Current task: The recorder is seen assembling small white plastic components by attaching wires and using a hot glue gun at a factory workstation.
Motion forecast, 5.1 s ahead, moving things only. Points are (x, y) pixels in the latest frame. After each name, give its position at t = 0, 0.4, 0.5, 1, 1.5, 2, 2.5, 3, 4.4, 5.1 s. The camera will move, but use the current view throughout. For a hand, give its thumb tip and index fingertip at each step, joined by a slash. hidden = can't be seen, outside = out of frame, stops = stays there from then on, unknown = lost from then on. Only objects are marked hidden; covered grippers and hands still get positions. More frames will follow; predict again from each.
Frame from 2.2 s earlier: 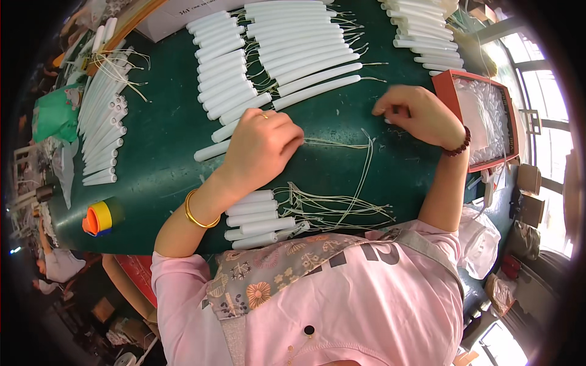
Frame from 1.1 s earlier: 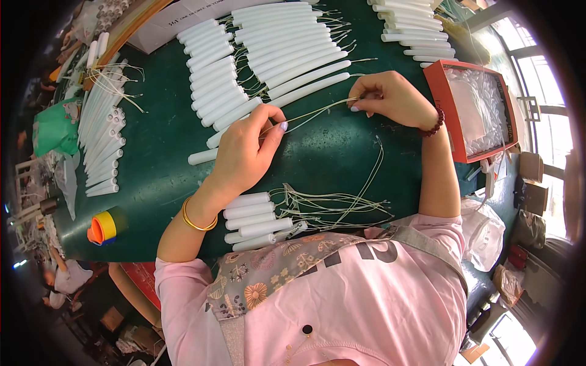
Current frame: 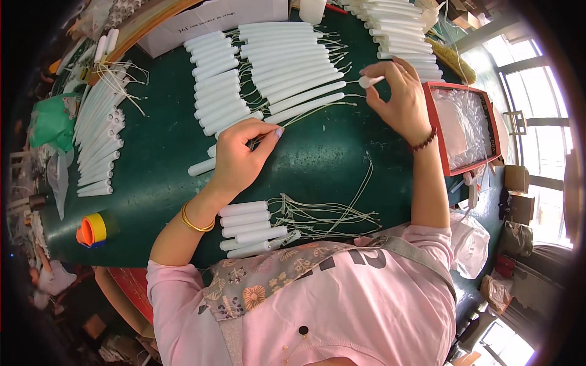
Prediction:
short white tube with wires: (205, 167) (207, 166) (207, 166) (189, 176) (199, 173) (198, 168) (201, 168) hidden (215, 164) (215, 164)
short white tube with wires: (244, 209) (244, 209) (244, 209) (244, 209) (244, 209) (244, 209) (244, 209) (244, 209) (244, 162) (204, 185)
long tapered white tube: (374, 81) (393, 123) (385, 121) (325, 136) (310, 128) (321, 123) (313, 132) (311, 129) (313, 112) (313, 112)
left hand: (277, 132)/(277, 130) (279, 133)/(279, 131) (280, 134)/(280, 131) (264, 159)/(257, 145) (263, 155)/(256, 154) (262, 154)/(259, 150) (263, 151)/(263, 149) (258, 152)/(252, 150) (249, 166)/(245, 149) (269, 149)/(268, 148)
right hand: (373, 83)/(371, 74) (372, 118)/(373, 108) (362, 119)/(362, 107) (342, 137)/(333, 121) (338, 138)/(331, 123) (352, 123)/(346, 113) (346, 127)/(345, 119) (346, 126)/(345, 114) (344, 129)/(330, 125) (349, 118)/(343, 114)

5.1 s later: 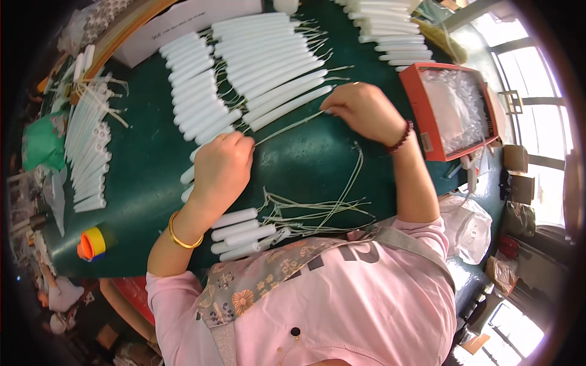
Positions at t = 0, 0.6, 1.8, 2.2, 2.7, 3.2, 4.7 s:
short white tube with wires: (188, 194) (189, 193) hidden (215, 150) (184, 181) (187, 177) (226, 167)
long tapered white tube: hidden (377, 41) (379, 102) (319, 126) (306, 128) (307, 123) (296, 120)
left hand: (250, 149)/(249, 148) (251, 147)/(249, 147) (285, 119)/(282, 121) (234, 147)/(228, 145) (241, 154)/(238, 151) (248, 153)/(243, 154) (229, 166)/(203, 129)
right hand: (330, 108)/(324, 105) (379, 47)/(373, 39) (416, 102)/(410, 89) (352, 121)/(345, 108) (333, 126)/(325, 112) (341, 122)/(334, 109) (323, 99)/(323, 89)

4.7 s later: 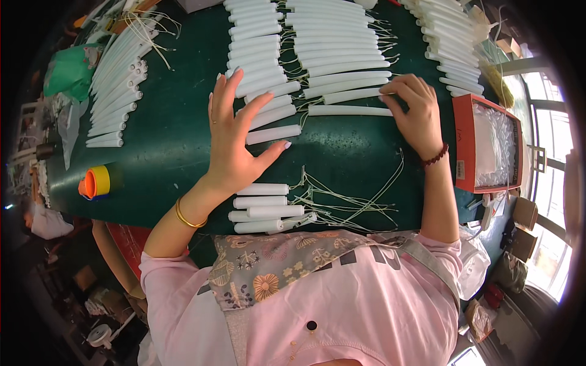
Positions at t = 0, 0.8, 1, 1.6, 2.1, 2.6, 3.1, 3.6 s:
short white tube with wires: (263, 189) (263, 189) (263, 189) (263, 189) (263, 186) (270, 179) (276, 178) (270, 146)
long tapered white tube: (357, 94) (350, 98) (348, 96) (334, 98) (351, 92) stops
long tapered white tube: (352, 111) (349, 112) (350, 109) (336, 112) (355, 101) stops
red cardboard box of clear plastic parts: (490, 144) (490, 144) (490, 144) (490, 144) (492, 145) (490, 143) (500, 161) (499, 154)
left hand: (275, 135)/(262, 88) (304, 113)/(295, 112) (303, 104)/(299, 105) (280, 141)/(273, 90) (264, 184)/(269, 171) (273, 190)/(281, 178) (277, 188)/(280, 175) (276, 155)/(279, 135)
right hand: (384, 99)/(386, 90) (368, 98)/(364, 89) (368, 96)/(364, 86) (346, 119)/(349, 108) (457, 129)/(465, 125) (471, 133)/(478, 128) (473, 142)/(477, 139) (326, 170)/(340, 156)

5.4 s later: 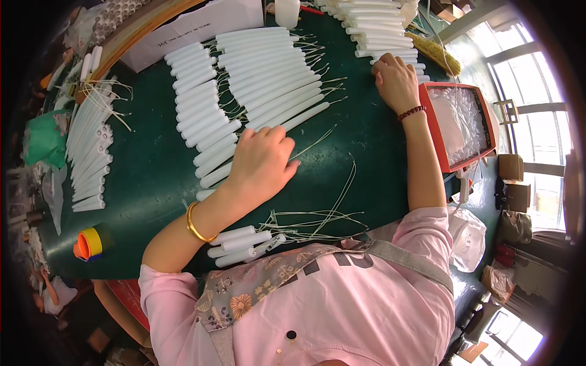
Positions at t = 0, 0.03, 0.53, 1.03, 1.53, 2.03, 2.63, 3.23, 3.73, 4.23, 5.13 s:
short white tube with wires: (207, 194) (206, 194) (202, 194) (201, 198) (232, 189) (202, 196) (220, 187) (220, 188) (220, 188) (206, 193) (205, 182)
long tapered white tube: (399, 71) (400, 72) (387, 83) (370, 108) (312, 148) (323, 144) (329, 134) (323, 133) (329, 144) (319, 153) (313, 154)
left hand: (292, 162)/(284, 154) (295, 159)/(287, 152) (289, 147)/(285, 145) (286, 152)/(284, 147) (256, 181)/(232, 183) (261, 177)/(257, 179) (271, 181)/(266, 181) (275, 163)/(270, 166) (275, 179)/(272, 180) (264, 180)/(264, 178) (263, 176)/(262, 173)
right hand: (381, 76)/(374, 67) (381, 75)/(374, 66) (417, 73)/(413, 62) (411, 96)/(406, 87) (334, 138)/(330, 126) (348, 141)/(345, 134) (353, 138)/(351, 129) (342, 127)/(341, 120) (356, 142)/(344, 132) (348, 143)/(338, 136) (345, 139)/(332, 135)

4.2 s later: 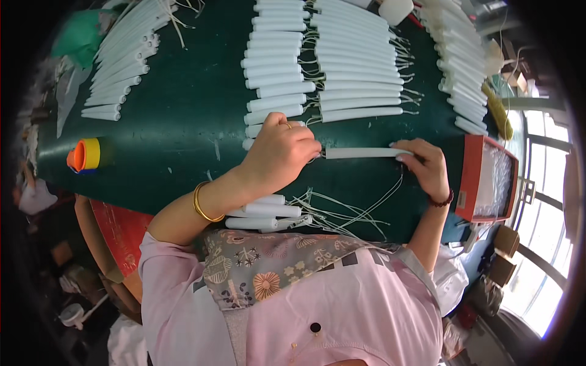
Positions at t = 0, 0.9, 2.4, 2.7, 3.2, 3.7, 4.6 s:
short white tube with wires: (250, 145) (260, 133) (293, 130) stops
short white tube with wires: (267, 199) (267, 199) (269, 199) (267, 168) (235, 163) hidden hidden
long tapered white tube: (368, 153) (364, 152) (353, 125) stops
left hand: (313, 157)/(315, 154) (315, 152)/(315, 148) (269, 206)/(270, 191) (259, 183)/(255, 171) (336, 152)/(342, 138) (329, 148)/(327, 151) (335, 141)/(332, 139)
right hand: (401, 157)/(395, 146) (402, 152)/(391, 144) (327, 193)/(332, 191) (351, 163)/(347, 150) (391, 150)/(385, 134) (425, 117)/(424, 104) (489, 155)/(490, 145)

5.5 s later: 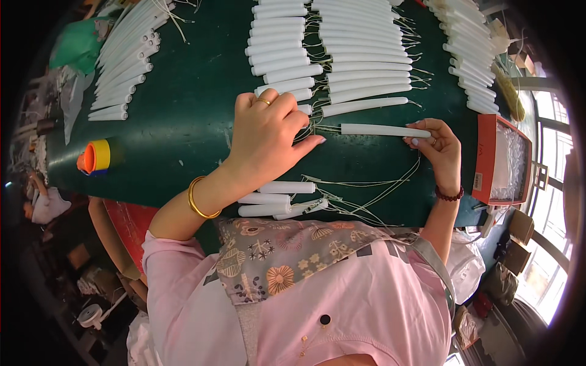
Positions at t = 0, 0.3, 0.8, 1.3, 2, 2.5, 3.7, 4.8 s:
short white tube with wires: hidden (236, 154) (240, 147) (240, 148) (239, 145) (252, 143) (287, 133) (287, 133)
long tapered white tube: (385, 131) (390, 137) (379, 133) (383, 138) (385, 135) (380, 128) (377, 124) (376, 123)
left hand: (315, 142)/(299, 128) (316, 151)/(296, 137) (315, 142)/(308, 142) (311, 139)/(319, 133) (304, 137)/(319, 131) (327, 135)/(334, 133) (301, 128)/(301, 92) (289, 195)/(288, 183)
right hand: (416, 137)/(416, 121) (421, 139)/(419, 130) (410, 139)/(409, 132) (408, 142)/(408, 132) (410, 141)/(412, 129) (410, 138)/(410, 128) (407, 138)/(411, 125) (356, 187)/(356, 178)

